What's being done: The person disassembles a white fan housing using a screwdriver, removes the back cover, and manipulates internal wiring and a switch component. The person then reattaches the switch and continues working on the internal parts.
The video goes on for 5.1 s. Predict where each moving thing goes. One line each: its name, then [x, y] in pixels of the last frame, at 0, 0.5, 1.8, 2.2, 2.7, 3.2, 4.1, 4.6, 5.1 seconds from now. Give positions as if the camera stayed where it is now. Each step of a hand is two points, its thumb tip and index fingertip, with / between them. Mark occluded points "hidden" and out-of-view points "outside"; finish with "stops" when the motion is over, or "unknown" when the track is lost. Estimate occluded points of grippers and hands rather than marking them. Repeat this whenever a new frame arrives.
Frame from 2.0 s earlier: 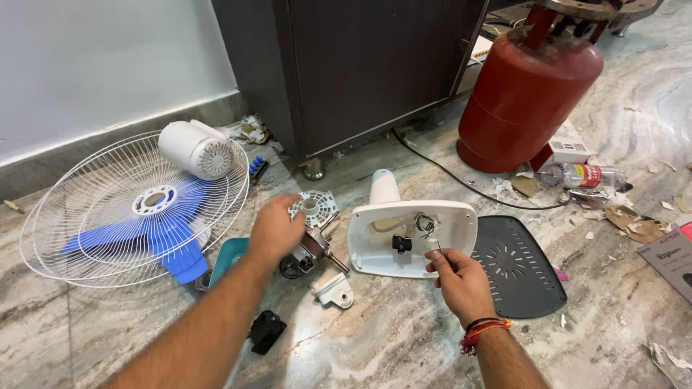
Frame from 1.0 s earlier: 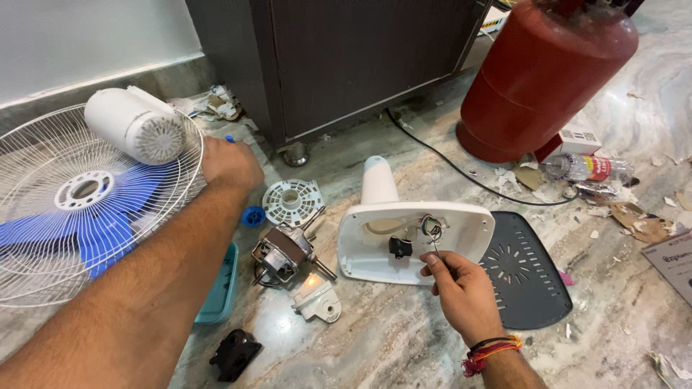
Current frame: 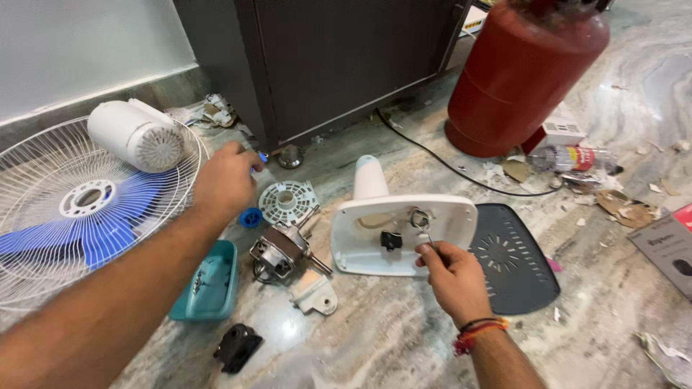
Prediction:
white plastic fan base housing: [401, 232] [401, 232] [396, 236] [391, 227] [396, 226] [403, 270] [396, 275] [397, 275] [401, 272]
green-handled screwdriver: [432, 244] [447, 288] [472, 262] [448, 278] [417, 299] [412, 304] [408, 308] [400, 303] [404, 309]
black switch strip with blue buttons: [261, 160] [376, 279] [569, 376] stops
small black switch component: [390, 240] [390, 240] [390, 240] [390, 240] [390, 240] [390, 240] [387, 279] stops
left hand: [247, 179]/[258, 168] [371, 303]/[370, 288] [337, 287]/[336, 255] [341, 272]/[316, 226] [340, 269]/[335, 248] [355, 287]/[358, 265] [386, 290]/[361, 278] [388, 292]/[365, 273] [386, 289]/[365, 273]
right hand: [423, 251]/[421, 258] [427, 282]/[419, 284] [464, 269]/[458, 247] [435, 298]/[424, 268] [415, 315]/[404, 289] [411, 314]/[407, 295] [413, 321]/[397, 294] [408, 312]/[398, 310] [404, 302]/[389, 300]

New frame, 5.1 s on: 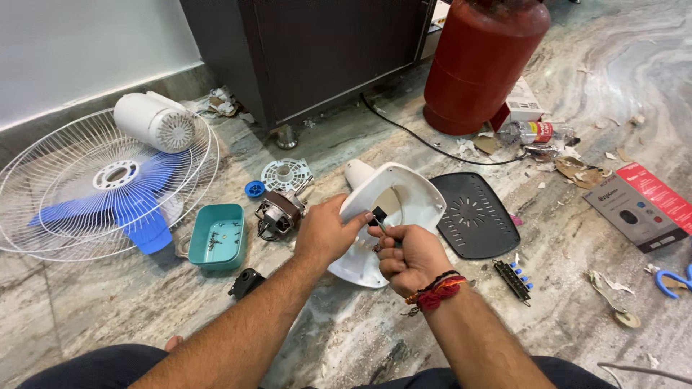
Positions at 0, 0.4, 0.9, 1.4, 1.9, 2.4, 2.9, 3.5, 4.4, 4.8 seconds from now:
white plastic fan base housing: [386, 216] [384, 210] [380, 213] [380, 211] [376, 214] [381, 209] [385, 208] [401, 219] [380, 206] [384, 208]
green-handled screwdriver: [386, 234] [381, 230] [376, 224] [375, 221] [374, 227] [395, 232] [417, 238] [417, 224] [400, 222] [387, 231]
small black switch component: [377, 216] [373, 213] [366, 210] [367, 209] [366, 210] [378, 202] [384, 192] [407, 199] stops
left hand: [371, 216]/[355, 208] [368, 218]/[351, 209] [363, 219]/[348, 208] [365, 219]/[347, 210] [364, 213]/[350, 204] [367, 214]/[351, 210] [366, 205]/[351, 188] [359, 218]/[397, 189] [339, 211]/[340, 190] [360, 224]/[327, 172]
right hand: [386, 229]/[374, 228] [383, 233]/[384, 235] [386, 232]/[376, 236] [381, 228]/[382, 226] [387, 227]/[374, 232] [377, 225]/[387, 226] [415, 253]/[408, 240] [425, 228]/[419, 225] [405, 231]/[399, 228] [391, 241]/[388, 238]

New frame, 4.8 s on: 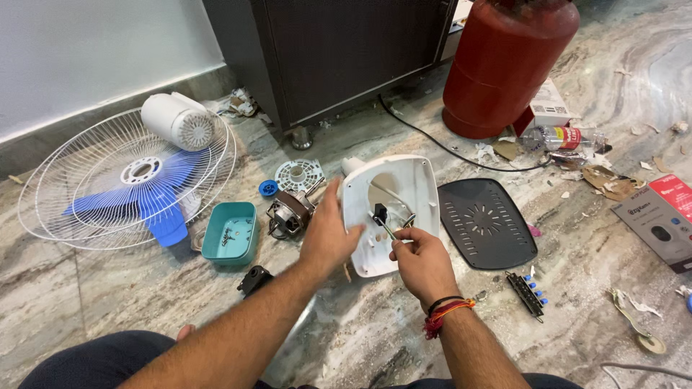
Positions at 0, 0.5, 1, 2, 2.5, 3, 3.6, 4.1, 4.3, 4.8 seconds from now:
green-handled screwdriver: [391, 234] [384, 230] [381, 231] [387, 235] [390, 234] [385, 230] [393, 236] [409, 230] [410, 225] [409, 219]
left hand: [364, 227]/[334, 174] [343, 226]/[371, 209] [371, 227]/[367, 218] [369, 228]/[370, 221] [371, 228]/[371, 220] [371, 229]/[370, 221] [373, 228]/[372, 218] stops
right hand: [395, 245]/[393, 242] [390, 237]/[382, 243] [390, 237]/[383, 243] [381, 236]/[388, 238] [390, 237]/[393, 234] [388, 234]/[390, 240] [386, 244]/[395, 235] [385, 220]/[389, 231] [381, 220]/[387, 228] [377, 218]/[388, 219]

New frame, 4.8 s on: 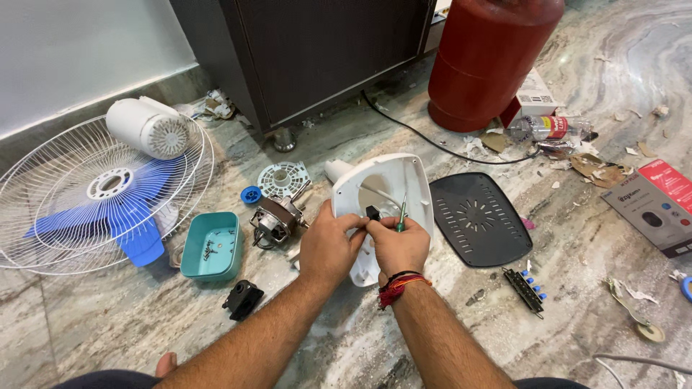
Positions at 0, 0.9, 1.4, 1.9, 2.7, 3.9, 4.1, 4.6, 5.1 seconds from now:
white plastic fan base housing: [382, 210] [381, 217] [379, 219] [379, 219] [379, 219] [361, 218] stops
green-handled screwdriver: [401, 221] [428, 229] [407, 228] [420, 212] [423, 227] [389, 225] [394, 221] [404, 223] [392, 226]
small black switch component: [373, 214] [375, 251] [375, 251] [375, 251] [375, 251] [357, 259] [358, 277] stops
white cable with wire ends: [387, 198] [387, 198] [387, 198] [387, 198] [387, 198] [370, 212] [370, 209] [364, 216] [373, 216]
left hand: [368, 232]/[365, 224] [366, 233]/[358, 204] [369, 248]/[372, 239] [210, 246]/[208, 238] [309, 239]/[308, 230] [316, 251]/[323, 219] [317, 249]/[322, 217] [316, 248]/[322, 218] [315, 243]/[321, 216]
right hand: [369, 223]/[380, 224] [400, 233]/[406, 234] [382, 236]/[385, 239] [399, 220]/[404, 225] [409, 236]/[410, 237] [373, 244]/[381, 221] [385, 228]/[394, 221] [386, 214]/[394, 219] [380, 225]/[380, 233]

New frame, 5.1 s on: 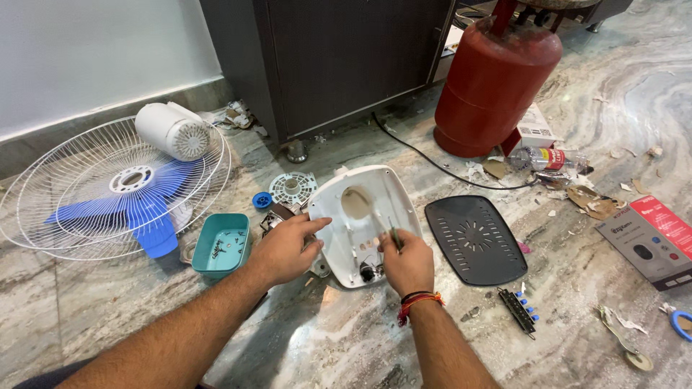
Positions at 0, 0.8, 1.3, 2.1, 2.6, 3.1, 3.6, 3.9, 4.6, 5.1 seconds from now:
white plastic fan base housing: [363, 225] [363, 223] [369, 235] [373, 239] [373, 246] [371, 241] [373, 239] [378, 239] stops
green-handled screwdriver: [395, 237] [380, 236] [374, 235] [367, 230] [383, 229] [397, 264] [425, 223] [407, 221] [376, 217] [385, 220]
small black switch component: [367, 272] [367, 272] [367, 272] [367, 272] [367, 272] [367, 272] [368, 249] [374, 247] hidden hidden
white cable with wire ends: [377, 225] [358, 222] [358, 219] [355, 219] [363, 232] [370, 244] [389, 208] [386, 206] [368, 222] [370, 220]
left hand: [320, 246]/[328, 221] [316, 215]/[307, 185] [318, 225]/[326, 197] [321, 223]/[333, 190] [325, 232]/[338, 199] [322, 227]/[329, 199] [329, 228]/[332, 197] [332, 232]/[340, 195] [338, 235]/[346, 197] [337, 234]/[346, 198]
right hand: [383, 235]/[383, 243] [368, 238]/[368, 238] [368, 235]/[369, 232] [365, 235]/[364, 220] [370, 234]/[380, 226] [389, 290]/[402, 270] [400, 225]/[396, 228] [389, 215]/[379, 213] [367, 222]/[374, 233] [388, 231]/[385, 223]

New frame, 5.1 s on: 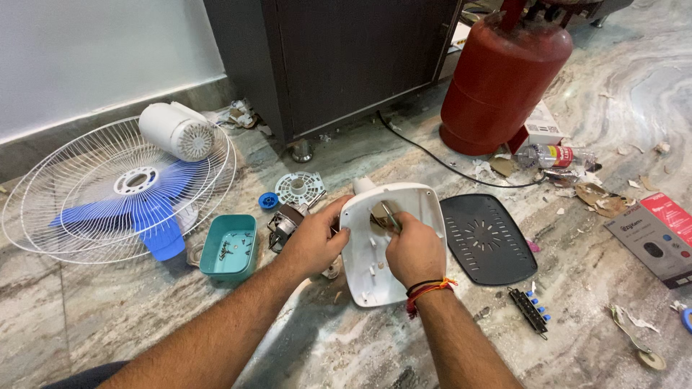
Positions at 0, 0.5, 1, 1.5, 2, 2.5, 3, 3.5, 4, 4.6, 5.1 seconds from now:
green-handled screwdriver: [394, 219] [439, 226] [432, 230] [419, 231] [407, 240] [408, 241] [406, 240] [421, 243] [433, 244] [416, 215] [395, 205]
small black switch component: hidden [410, 242] [405, 244] [384, 233] [378, 236] [378, 232] [376, 230] [390, 240] [390, 248] [390, 248] [403, 239]
left hand: [346, 235]/[355, 198] [350, 233]/[353, 197] [348, 230]/[351, 196] [350, 231]/[352, 198] [354, 225]/[352, 204] [352, 224]/[352, 204] [350, 223]/[350, 201] [362, 225]/[349, 199] [330, 241]/[322, 222] [258, 270]/[262, 257] [196, 248]/[207, 238]
right hand: [397, 231]/[393, 222] [418, 255]/[428, 246] [400, 241]/[409, 236] [397, 228]/[390, 229] [385, 243]/[383, 243] [385, 236]/[384, 235] [384, 236]/[383, 238] [398, 244]/[405, 240] [425, 255]/[423, 240] [423, 221]/[421, 210] [407, 216]/[401, 219]

